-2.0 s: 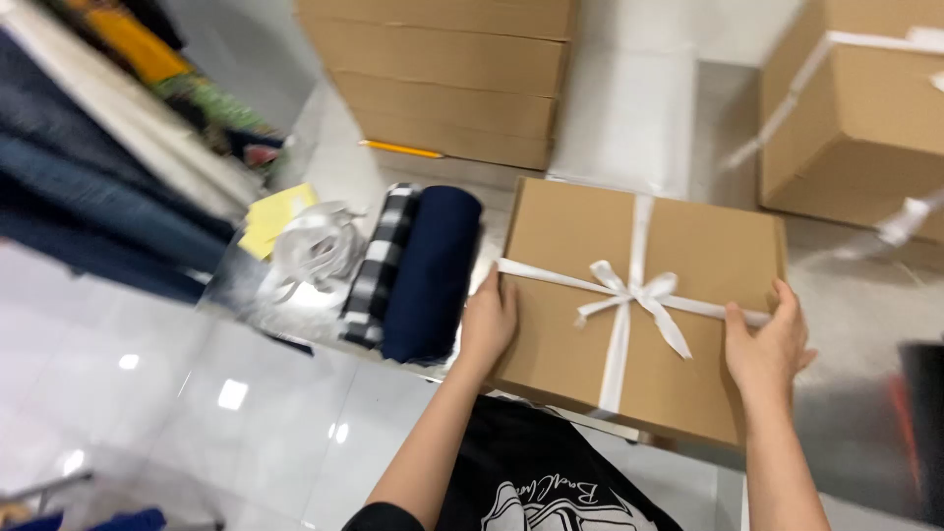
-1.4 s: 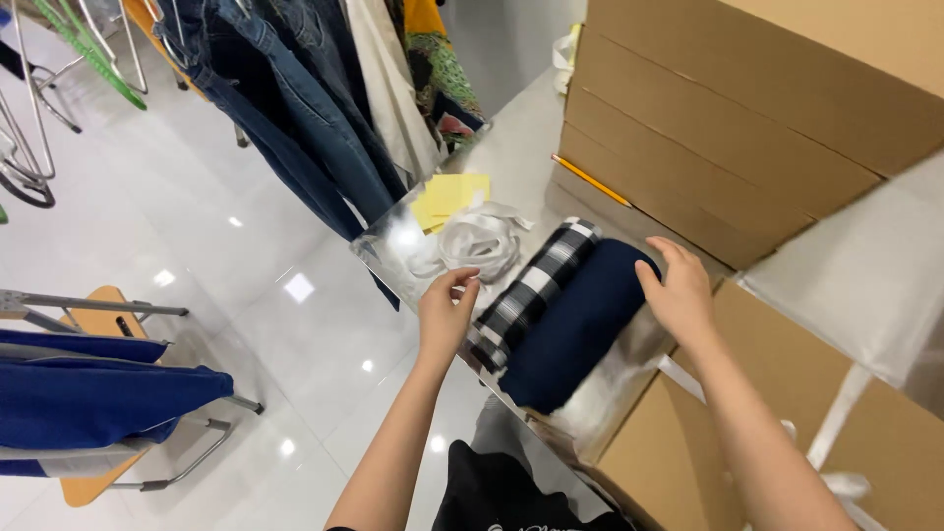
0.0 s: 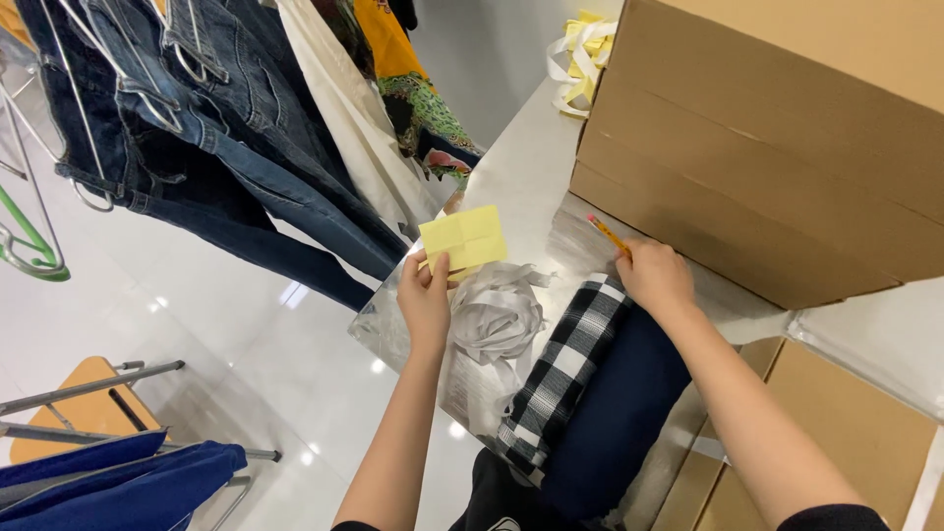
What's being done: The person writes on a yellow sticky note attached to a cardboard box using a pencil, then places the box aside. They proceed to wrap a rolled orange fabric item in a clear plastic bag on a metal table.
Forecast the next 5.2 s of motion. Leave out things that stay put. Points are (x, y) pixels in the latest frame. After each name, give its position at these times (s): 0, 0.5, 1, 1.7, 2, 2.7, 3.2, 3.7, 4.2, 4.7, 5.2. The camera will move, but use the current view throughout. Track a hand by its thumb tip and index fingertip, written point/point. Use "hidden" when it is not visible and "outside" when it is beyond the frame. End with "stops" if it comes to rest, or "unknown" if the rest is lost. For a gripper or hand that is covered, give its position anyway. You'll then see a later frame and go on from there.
yellow sticky note: (463, 237) (726, 369) outside outside outside outside outside outside outside (943, 514) (939, 513)
yellow pencil with pink eraser: (615, 240) (931, 502) outside outside outside outside outside outside outside stops
left hand: (445, 256)/(437, 248) (692, 404)/(672, 352) outside outside outside (940, 490)/(940, 474) outside/(937, 435) (929, 494)/(926, 422) (927, 490)/(920, 416) stops
right hand: (619, 254)/(624, 260) (792, 382)/(788, 375) outside outside outside outside outside (939, 442)/(940, 468) outside outside outside

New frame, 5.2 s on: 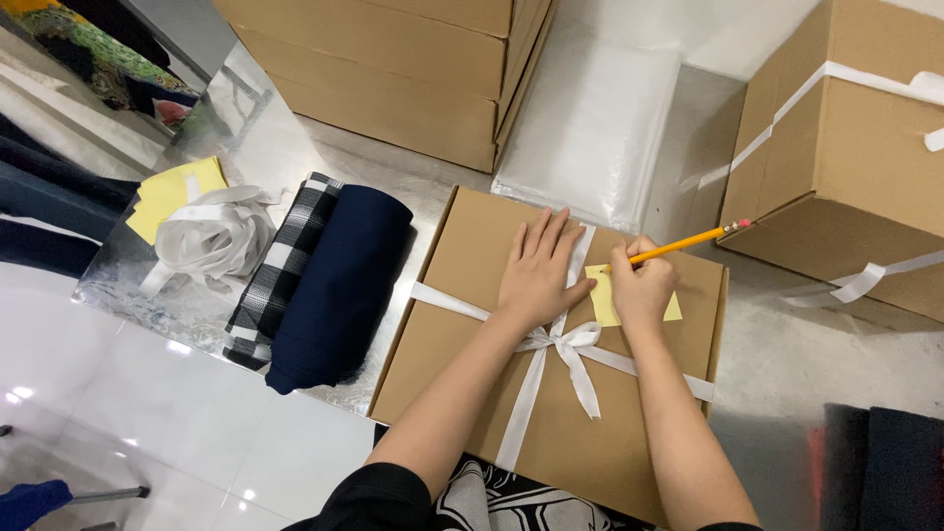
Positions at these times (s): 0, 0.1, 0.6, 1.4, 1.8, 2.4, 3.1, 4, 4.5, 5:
yellow sticky note: (606, 298) (607, 298) (606, 299) (617, 296) (618, 298) (616, 297) (616, 296) (621, 282) stops
yellow pencil with pink eraser: (676, 246) (676, 247) (677, 247) (700, 261) (689, 261) (695, 262) (698, 260) (716, 256) stops
right hand: (621, 246)/(623, 267) (622, 246)/(624, 267) (626, 247)/(629, 269) (639, 251)/(641, 269) (630, 252)/(634, 270) (638, 251)/(640, 270) (642, 252)/(644, 271) (663, 237)/(660, 259) stops

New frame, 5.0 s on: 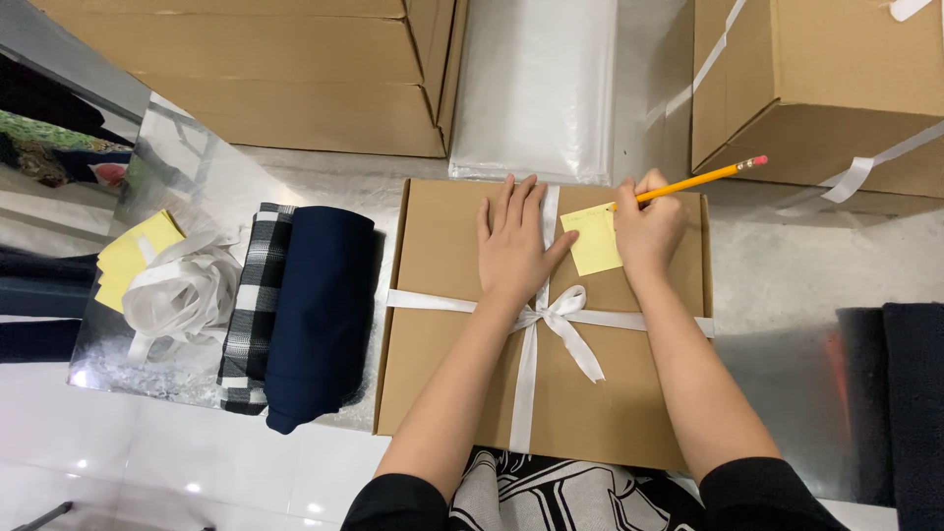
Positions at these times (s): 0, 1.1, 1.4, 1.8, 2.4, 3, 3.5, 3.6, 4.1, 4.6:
yellow pencil with pink eraser: (689, 183) (705, 182) (697, 182) (700, 183) (705, 181) (712, 191) (715, 185) (717, 187) (719, 186) (738, 198)
right hand: (631, 184)/(632, 207) (640, 180)/(641, 201) (634, 184)/(640, 203) (638, 179)/(642, 200) (646, 179)/(645, 202) (650, 176)/(648, 199) (657, 176)/(652, 199) (658, 175)/(654, 198) (661, 175)/(653, 198) (671, 163)/(664, 188)

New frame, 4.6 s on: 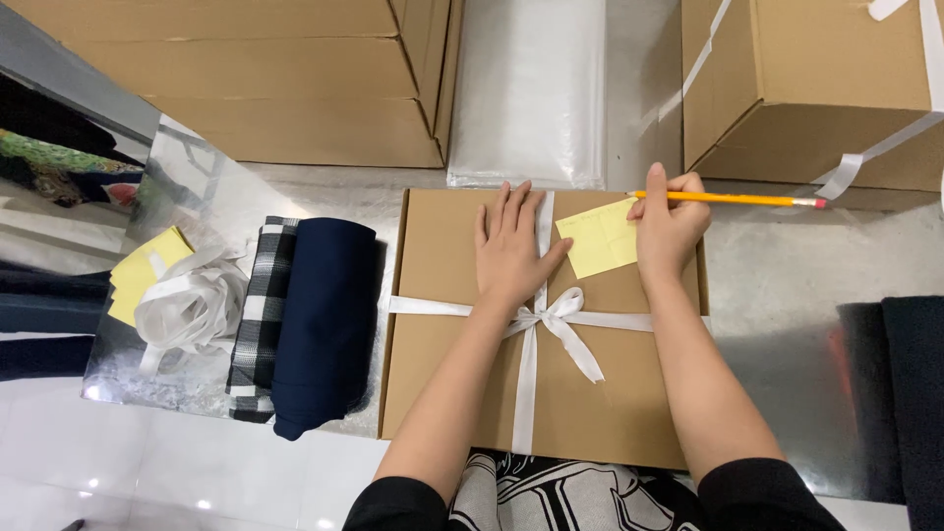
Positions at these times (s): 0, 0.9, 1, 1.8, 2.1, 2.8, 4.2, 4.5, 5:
yellow pencil with pink eraser: (726, 198) (646, 188) (645, 189) (654, 186) (664, 180) (684, 231) (661, 200) stops
right hand: (659, 166)/(653, 190) (589, 192)/(594, 217) (585, 192)/(593, 218) (604, 191)/(606, 218) (604, 189)/(604, 214) (620, 188)/(630, 191) (604, 198)/(613, 218) (604, 197)/(613, 216) (612, 197)/(617, 218)

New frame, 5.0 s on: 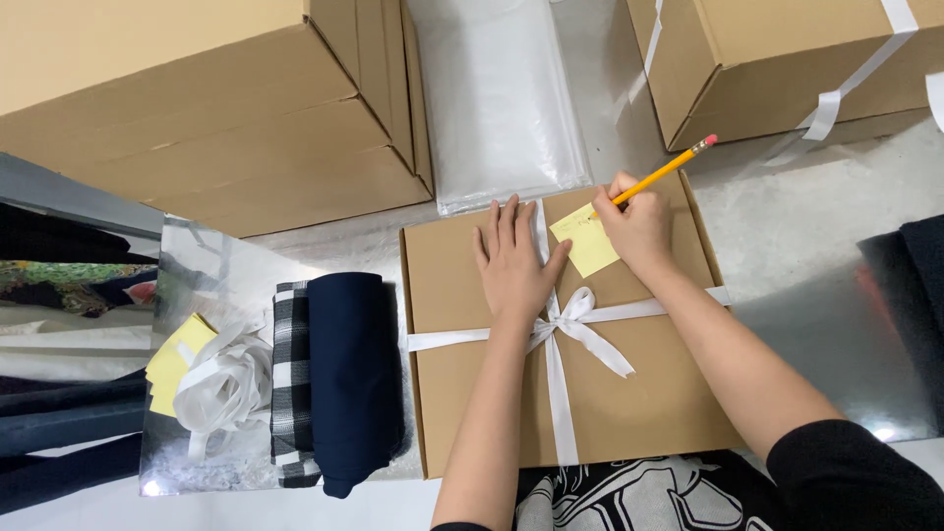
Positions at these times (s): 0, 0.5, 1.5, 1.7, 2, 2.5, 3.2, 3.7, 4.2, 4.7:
yellow pencil with pink eraser: (652, 178) (658, 176) (668, 167) (667, 167) (668, 163) (670, 158) (673, 157) (674, 155) (692, 150) (681, 152)
right hand: (601, 192)/(612, 210) (607, 190)/(615, 211) (614, 182)/(618, 202) (607, 182)/(613, 204) (609, 179)/(614, 200) (617, 177)/(622, 196) (619, 173)/(622, 195) (623, 171)/(624, 191) stops

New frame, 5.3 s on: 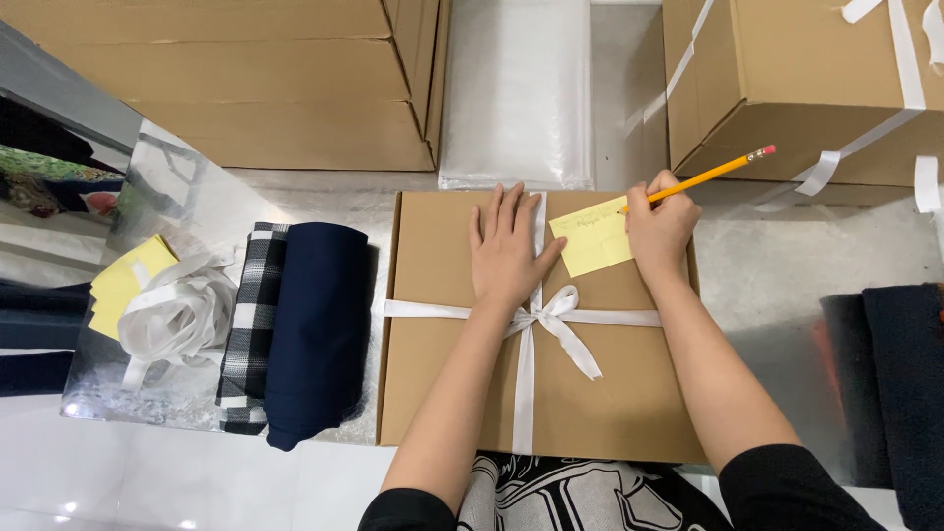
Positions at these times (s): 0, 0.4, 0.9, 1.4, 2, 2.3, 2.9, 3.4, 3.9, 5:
yellow pencil with pink eraser: (696, 180) (701, 182) (701, 183) (705, 182) (706, 183) (708, 181) (714, 236) (646, 249) (614, 225) (416, 204)
left hand: (563, 241)/(536, 199) (563, 241)/(536, 200) (562, 242)/(537, 200) (562, 242)/(537, 200) (561, 243)/(536, 200) (562, 242)/(535, 201) (557, 246)/(533, 198) (553, 238)/(531, 197) (537, 247)/(541, 216) (416, 219)/(416, 202)
right hand: (640, 183)/(639, 204) (643, 183)/(641, 203) (644, 179)/(641, 202) (649, 179)/(644, 202) (652, 179)/(646, 201) (655, 185)/(651, 204) (689, 191)/(663, 189) (626, 235)/(635, 223) (622, 230)/(622, 218) (444, 208)/(432, 170)

